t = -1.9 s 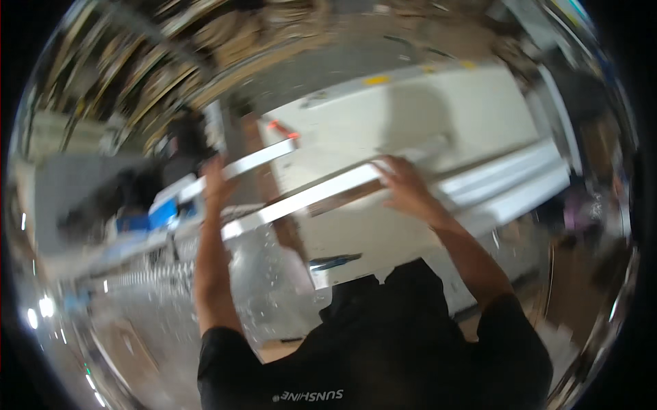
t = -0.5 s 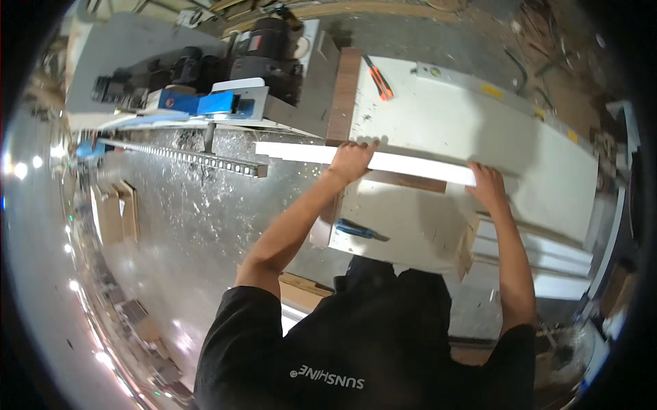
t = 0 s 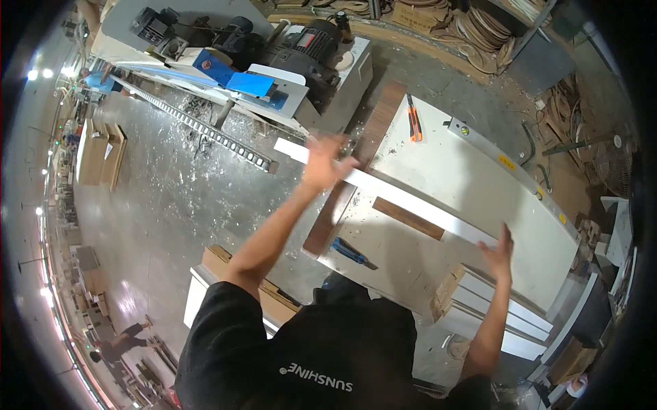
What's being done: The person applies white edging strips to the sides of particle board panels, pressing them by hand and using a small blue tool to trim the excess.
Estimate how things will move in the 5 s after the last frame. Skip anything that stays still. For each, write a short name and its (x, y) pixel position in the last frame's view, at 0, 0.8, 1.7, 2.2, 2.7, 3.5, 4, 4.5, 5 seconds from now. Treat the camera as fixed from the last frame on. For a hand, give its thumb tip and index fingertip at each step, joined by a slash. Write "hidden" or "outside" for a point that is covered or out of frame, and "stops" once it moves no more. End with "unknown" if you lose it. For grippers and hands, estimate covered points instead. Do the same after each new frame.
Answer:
stack of white-edged particle board strips: (388, 192) (404, 202) (399, 201) (403, 202) (392, 196) (391, 198) (391, 198) (390, 195) (397, 195)
white-edged board strip: hidden hidden hidden hidden (315, 98) (315, 98) (368, 116) (408, 206) hidden
left hand: (352, 160)/(338, 137) (306, 146)/(289, 144) (292, 145)/(284, 147) (291, 144)/(285, 148) (319, 183)/(331, 155) (344, 165)/(345, 128) (335, 115)/(343, 96) (413, 215)/(427, 194) (401, 208)/(397, 179)
right hand: (482, 243)/(502, 221) (491, 241)/(500, 244) (481, 238)/(484, 244) (482, 236)/(484, 239) (467, 245)/(474, 218) (463, 255)/(481, 223) (446, 266)/(468, 247) (459, 235)/(472, 218) (451, 235)/(465, 227)

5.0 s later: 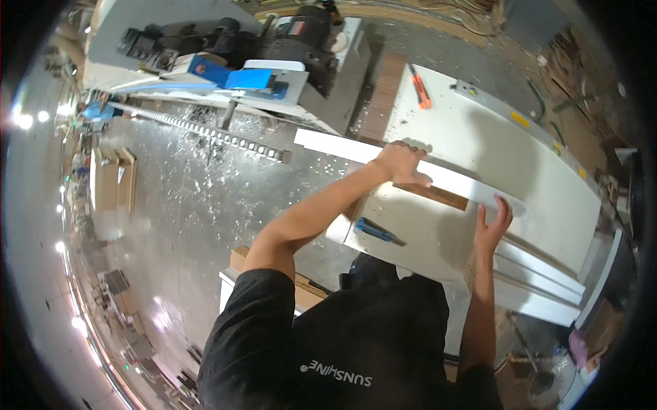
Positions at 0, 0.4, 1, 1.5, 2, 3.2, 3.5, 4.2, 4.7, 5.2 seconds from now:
stack of white-edged particle board strips: (421, 170) (430, 170) (419, 188) (456, 196) (570, 189) (418, 188) (412, 188) (411, 187) (424, 195) (417, 196)
dark brown wooden block: (433, 193) (433, 193) (433, 193) (433, 193) (448, 195) (289, 227) (285, 223) (278, 231) (313, 203) (308, 208)
left hand: (427, 182)/(419, 153) (369, 158)/(359, 149) (347, 171)/(342, 159) (375, 211)/(374, 183) (430, 199)/(440, 178) (299, 236)/(303, 240) (298, 244)/(296, 242) (292, 247)/(290, 248) (316, 225)/(307, 210) (312, 229)/(303, 210)
right hand: (480, 205)/(493, 195) (407, 209)/(400, 203) (420, 185)/(415, 181) (473, 193)/(465, 181) (577, 193)/(575, 169) (416, 209)/(415, 170) (413, 213)/(410, 176) (410, 214)/(407, 175) (413, 222)/(416, 179) (409, 221)/(414, 180)

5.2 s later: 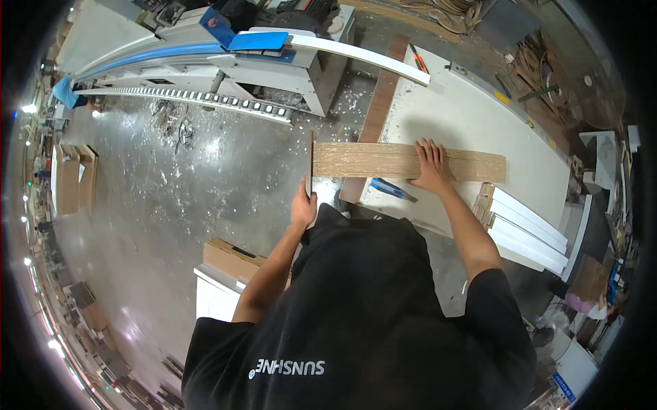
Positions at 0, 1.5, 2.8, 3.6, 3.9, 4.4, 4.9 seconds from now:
dark brown wooden block: (310, 172) (319, 161) stops
left hand: (315, 194)/(304, 175) (319, 179)/(315, 168) stops
right hand: (413, 181)/(419, 141) (339, 180)/(337, 138) (336, 179)/(329, 148) (337, 179)/(329, 152) (337, 179)/(330, 153) (347, 177)/(346, 147) (382, 182)/(399, 147)

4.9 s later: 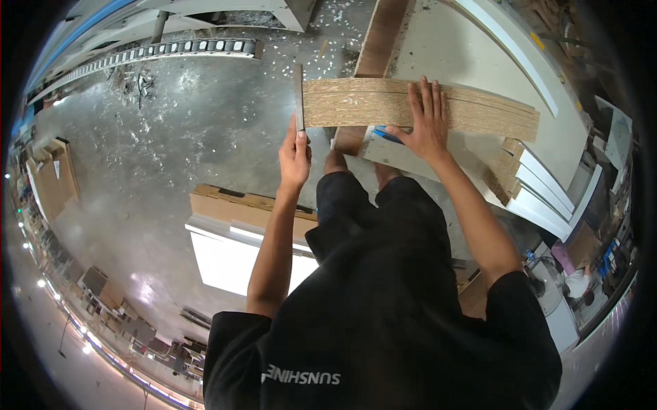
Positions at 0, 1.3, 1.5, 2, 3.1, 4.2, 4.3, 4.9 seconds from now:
stack of white-edged particle board strips: (426, 105) (415, 105) (413, 102) (409, 100) (407, 102) (401, 98) stops
dark brown wooden block: (300, 111) (301, 117) (303, 115) (306, 109) (307, 107) (306, 91) stops
left hand: (301, 131)/(295, 113) (299, 127)/(294, 110) (298, 119)/(296, 104) (303, 116)/(301, 100) (306, 112)/(299, 94) (294, 80)/(329, 81) (295, 80)/(329, 81) (302, 82)/(302, 69)
right hand: (386, 127)/(409, 82) (331, 127)/(331, 76) (331, 126)/(332, 77) (333, 126)/(332, 78) (333, 125)/(334, 75) (339, 127)/(339, 78) stops

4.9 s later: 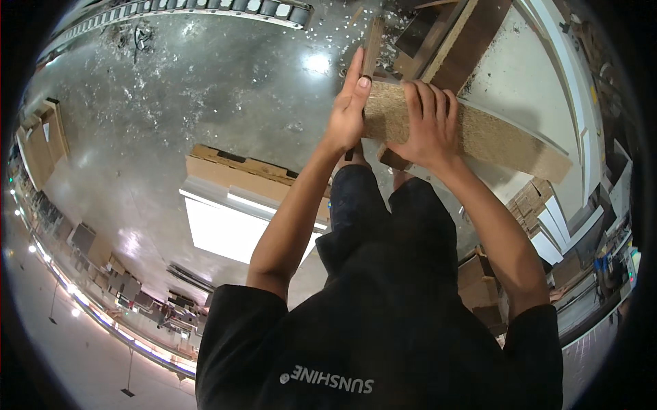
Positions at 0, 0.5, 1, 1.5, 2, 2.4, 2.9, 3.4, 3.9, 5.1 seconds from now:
stack of white-edged particle board strips: (472, 131) (474, 134) (495, 139) (484, 131) (489, 130) (485, 127) (483, 129) (493, 136) (492, 138) (487, 137)
dark brown wooden block: (364, 84) (345, 106) (363, 118) (334, 116) (338, 113) (350, 118) (344, 118) (350, 119) (360, 120) (363, 123)
left hand: (366, 77)/(359, 52) (342, 108)/(335, 86) (354, 113)/(347, 88) (328, 107)/(324, 89) (323, 103)/(325, 94) (334, 104)/(339, 105) (335, 105)/(332, 87) (337, 104)/(332, 89) (349, 108)/(346, 88) (357, 111)/(353, 88)
right hand: (392, 137)/(405, 81) (388, 133)/(407, 76) (449, 121)/(490, 86) (572, 161)/(566, 159) (566, 148)/(557, 145) (565, 149)/(557, 142) (561, 138)/(573, 139) (360, 140)/(386, 70) (368, 126)/(389, 70) (374, 126)/(391, 74)

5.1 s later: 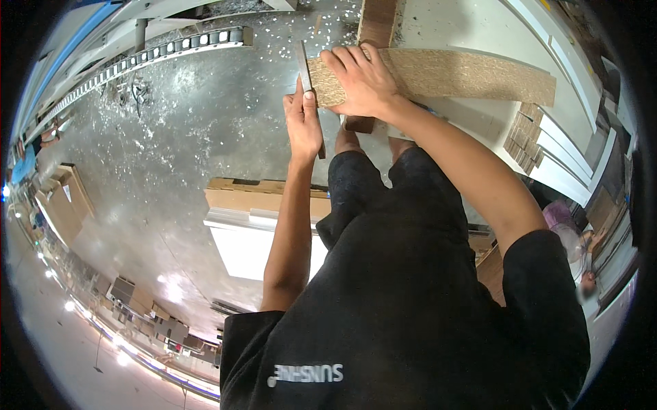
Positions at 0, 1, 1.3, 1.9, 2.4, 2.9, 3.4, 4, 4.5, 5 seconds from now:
stack of white-edged particle board strips: (439, 74) (436, 72) (438, 72) (420, 71) (421, 70) (421, 69) (412, 69) (412, 70) (413, 69) (421, 68)
dark brown wooden block: (311, 98) (310, 102) (322, 152) (421, 145) stops
blue utility knife: (424, 108) (424, 108) hidden hidden hidden (372, 164) (311, 124) (316, 119) (310, 92) (310, 84)
left hand: (308, 93)/(304, 77) (300, 95)/(298, 78) (322, 169)/(315, 144) (427, 126)/(430, 111) (423, 127)/(425, 111) (375, 177)/(372, 155) (324, 129)/(322, 112) (326, 123)/(331, 109) (319, 99)/(326, 84) (318, 90)/(321, 77)

